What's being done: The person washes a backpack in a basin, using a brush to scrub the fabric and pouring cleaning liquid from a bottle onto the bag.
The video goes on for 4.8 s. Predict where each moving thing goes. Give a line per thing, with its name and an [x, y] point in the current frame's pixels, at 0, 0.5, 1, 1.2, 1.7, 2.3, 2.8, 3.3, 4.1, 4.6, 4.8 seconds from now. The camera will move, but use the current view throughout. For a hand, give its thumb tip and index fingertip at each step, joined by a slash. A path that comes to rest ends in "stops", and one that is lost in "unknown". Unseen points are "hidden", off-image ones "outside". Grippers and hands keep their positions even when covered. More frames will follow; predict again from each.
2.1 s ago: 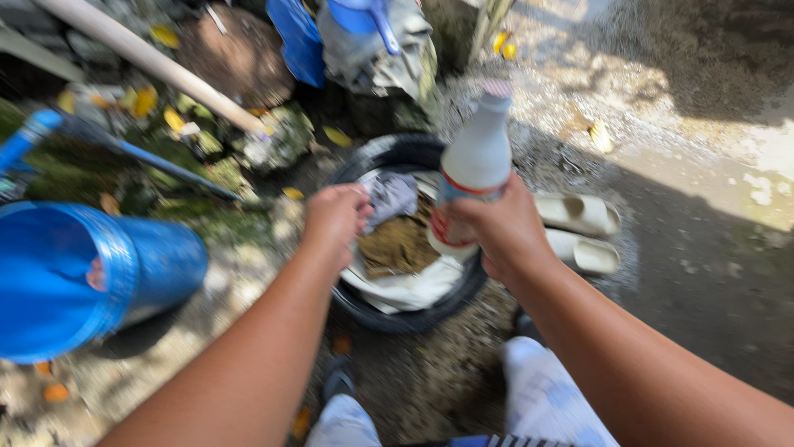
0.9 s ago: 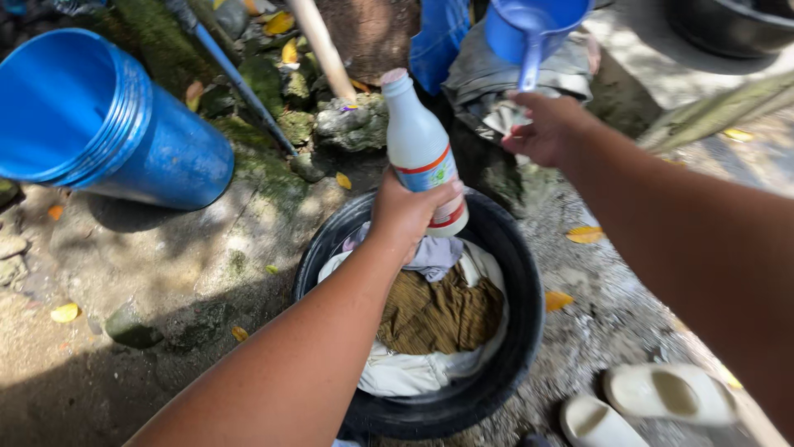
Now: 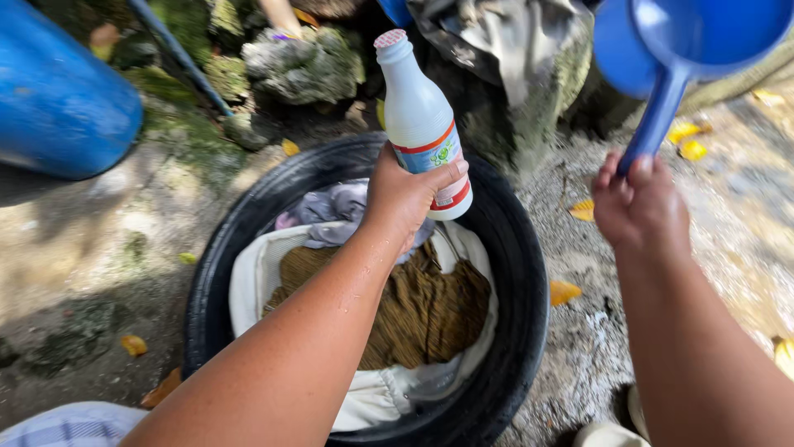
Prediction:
white bleach bottle: [423, 129] [529, 203] [612, 170] [627, 176] [549, 199] [528, 220] stops
blue plastic water dipper: [695, 35] [612, 235] stops
gray-lavender garment: [341, 211] [341, 211] [341, 211] [341, 211] [341, 211] [341, 211] [341, 211] [279, 264] [281, 263] [310, 275] [287, 278]
left hand: [464, 169]/[434, 137] [544, 230]/[516, 196] [587, 206]/[566, 142] [552, 229]/[518, 166] [462, 291]/[432, 246] [419, 330]/[390, 282] [400, 328]/[371, 275] [335, 248]/[306, 203] [273, 187]/[318, 212] [290, 264]/[269, 239] [335, 263]/[314, 216]
right hand: [644, 156]/[636, 149] [617, 294]/[623, 300] [569, 175]/[581, 135] [585, 171]/[605, 144] [523, 208]/[538, 185] [535, 186]/[563, 161] [387, 285]/[396, 257] [440, 150]/[424, 161] [394, 206]/[380, 205] [404, 179]/[389, 187] [370, 171]/[358, 188]

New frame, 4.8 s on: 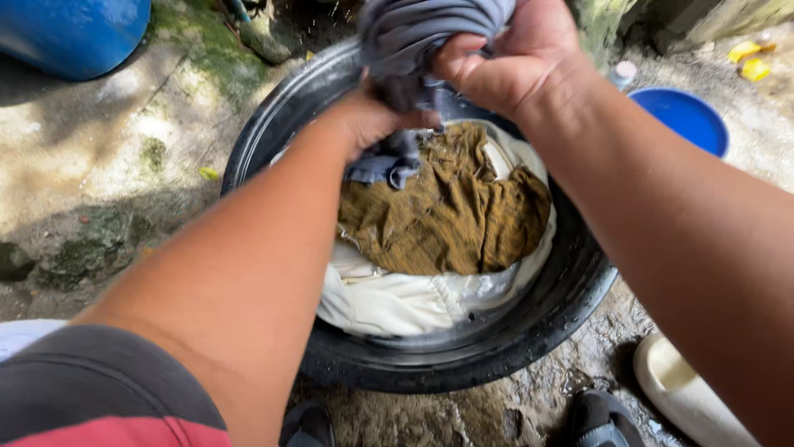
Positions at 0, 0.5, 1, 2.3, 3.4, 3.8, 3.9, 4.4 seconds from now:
gray-lavender garment: [416, 56] [467, 54] [435, 62] [465, 210] [610, 148] [654, 129] stops
olive-brown garment: [440, 209] [440, 209] [440, 209] [440, 209] [440, 209] [420, 189] [419, 194] [398, 69]
left hand: [416, 109]/[383, 67] outside [411, 38]/[442, 45] [503, 140]/[486, 161] [408, 119]/[378, 112] [378, 203]/[375, 179] [380, 204]/[373, 178] [357, 91]/[337, 59]
right hand: outside [498, 9]/[423, 37] [474, 15]/[432, 27] [417, 235]/[409, 213] [619, 38]/[614, 45] [456, 227]/[468, 176] [452, 207]/[452, 188] outside

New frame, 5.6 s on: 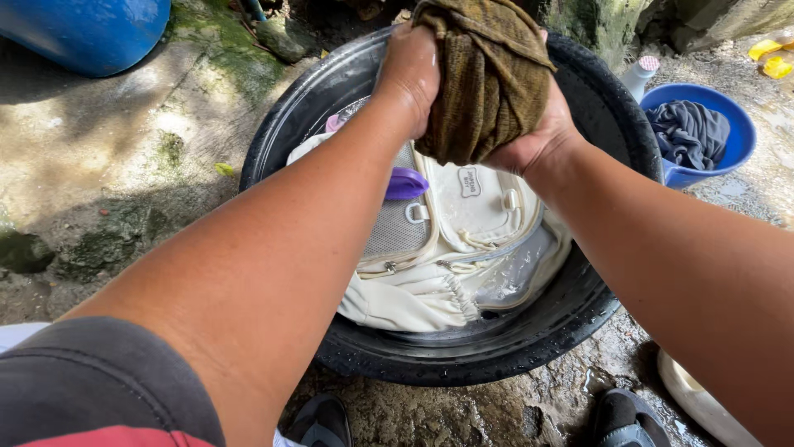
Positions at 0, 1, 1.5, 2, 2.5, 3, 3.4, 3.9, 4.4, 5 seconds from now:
olive-brown garment: [481, 77] [483, 104] [414, 208] [494, 135] [766, 57] [717, 109] [683, 145] stops
purple scrub brush: [403, 185] [403, 185] [403, 185] [403, 185] [403, 185] [403, 185] [403, 193] [429, 178] [495, 213] [582, 106]
white backpack: [440, 236] [440, 236] [440, 236] [440, 236] [440, 236] [440, 236] [440, 236] [440, 236] [430, 231] [444, 200]
left hand: [423, 25]/[445, 20] [429, 46]/[492, 89] [486, 174]/[487, 184] [485, 72]/[507, 124] [557, 57]/[560, 106] [451, 156]/[422, 155] [380, 219]/[376, 178] [414, 183]/[400, 175] [403, 280]/[385, 235] [330, 65]/[339, 69]
right hand: [525, 32]/[454, 45] [537, 39]/[517, 36] [405, 228]/[409, 221] [523, 101]/[532, 87] outside/[769, 80] [658, 73]/[654, 73] [479, 201]/[497, 175] [457, 163]/[455, 164] [472, 191]/[475, 200] [582, 77]/[550, 82]

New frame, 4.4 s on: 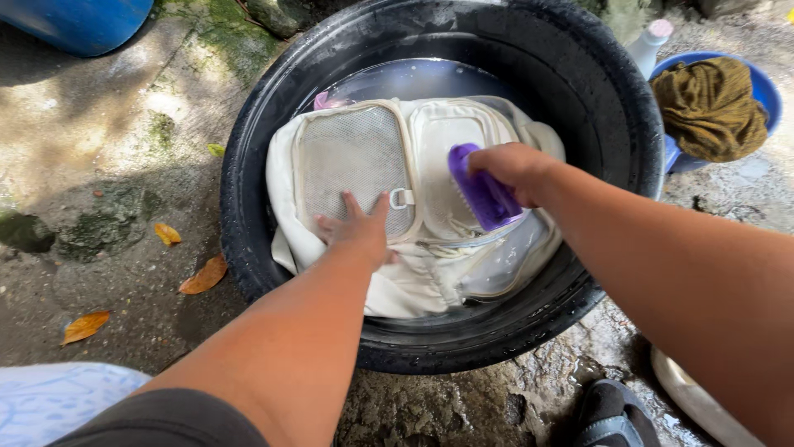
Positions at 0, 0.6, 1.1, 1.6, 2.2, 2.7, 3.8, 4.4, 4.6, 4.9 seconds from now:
purple scrub brush: [484, 186] [584, 60] [522, 170] [484, 131] [452, 116] [409, 78] [342, 121] [321, 129] [313, 136] [332, 86]
white backpack: [416, 205] [401, 185] [404, 204] [388, 201] [382, 191] [393, 187] [356, 201] [350, 198] [347, 199] [343, 209]
left hand: [397, 255]/[381, 207] [306, 16]/[317, 21] [271, 87]/[278, 86] [245, 141]/[240, 145] [340, 160]/[336, 169] [291, 124]/[290, 112] [315, 154]/[261, 135] [307, 160]/[254, 144] [306, 160]/[253, 146] [303, 149]/[265, 130]
right hand: [474, 161]/[478, 171] [600, 23]/[562, 31] [501, 137]/[501, 151] [493, 111]/[502, 110] [470, 123]/[471, 111] [413, 137]/[400, 119] [370, 179]/[350, 162] [367, 182]/[355, 170] [359, 180]/[361, 176] [351, 113]/[361, 118]

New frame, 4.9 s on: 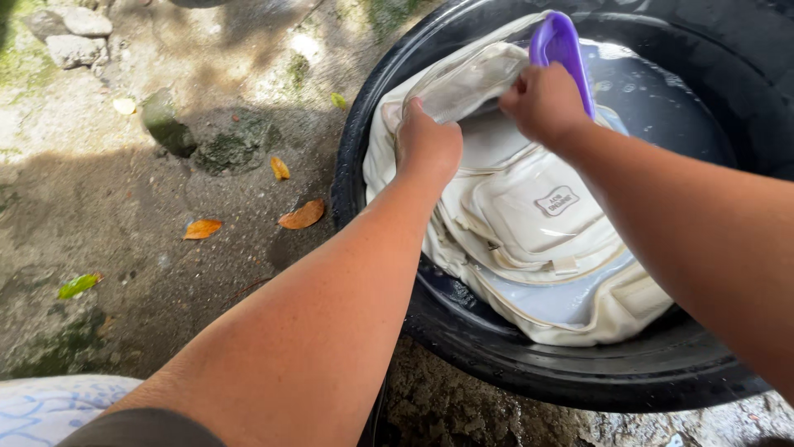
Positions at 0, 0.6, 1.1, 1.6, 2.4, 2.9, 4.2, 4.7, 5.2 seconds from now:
purple scrub brush: [561, 56] [570, 149] [655, 150] [544, 97] [554, 102] [646, 111] [680, 162] stops
white backpack: [515, 205] [540, 205] [552, 205] [531, 205] [554, 205] [553, 195] [577, 203] [547, 201] [562, 216]
left hand: [449, 122]/[416, 93] [441, 120]/[475, 115] [523, 122]/[547, 133] [538, 91]/[574, 88] [512, 147]/[525, 130] [489, 148]/[488, 142] [579, 73]/[586, 78] [555, 207]/[532, 172] [750, 120]/outside
right hand: [508, 93]/[515, 101] [566, 169]/[563, 172] [642, 171]/[669, 142] [545, 91]/[562, 83] [557, 112]/[580, 100] [645, 98]/[645, 89] outside outside outside

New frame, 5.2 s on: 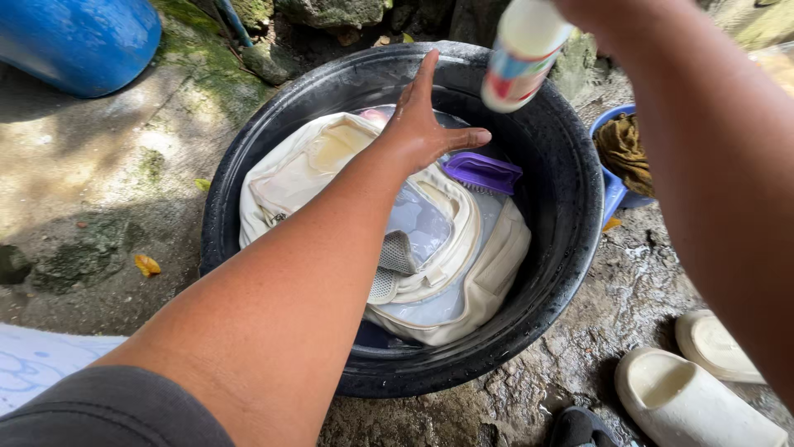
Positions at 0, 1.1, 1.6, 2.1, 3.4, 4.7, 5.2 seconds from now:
white bleach bottle: [524, 52] [481, 167] [417, 193] [389, 207] [395, 181] [428, 212] [426, 209]
white backpack: [403, 236] [386, 244] [382, 235] [373, 239] [379, 235] [383, 237] [376, 239]
left hand: [485, 144]/[429, 51] [356, 164]/[365, 164] [289, 178]/[305, 176] [277, 154]/[303, 150] [264, 152]/[293, 161] [262, 164]/[281, 159] [255, 134]/[284, 125]
right hand: [559, 1]/[569, 3] [484, 218]/[491, 146] [448, 232]/[435, 166] [436, 235]/[408, 183] [435, 214]/[408, 147] [457, 244]/[432, 192] [451, 242]/[435, 195]

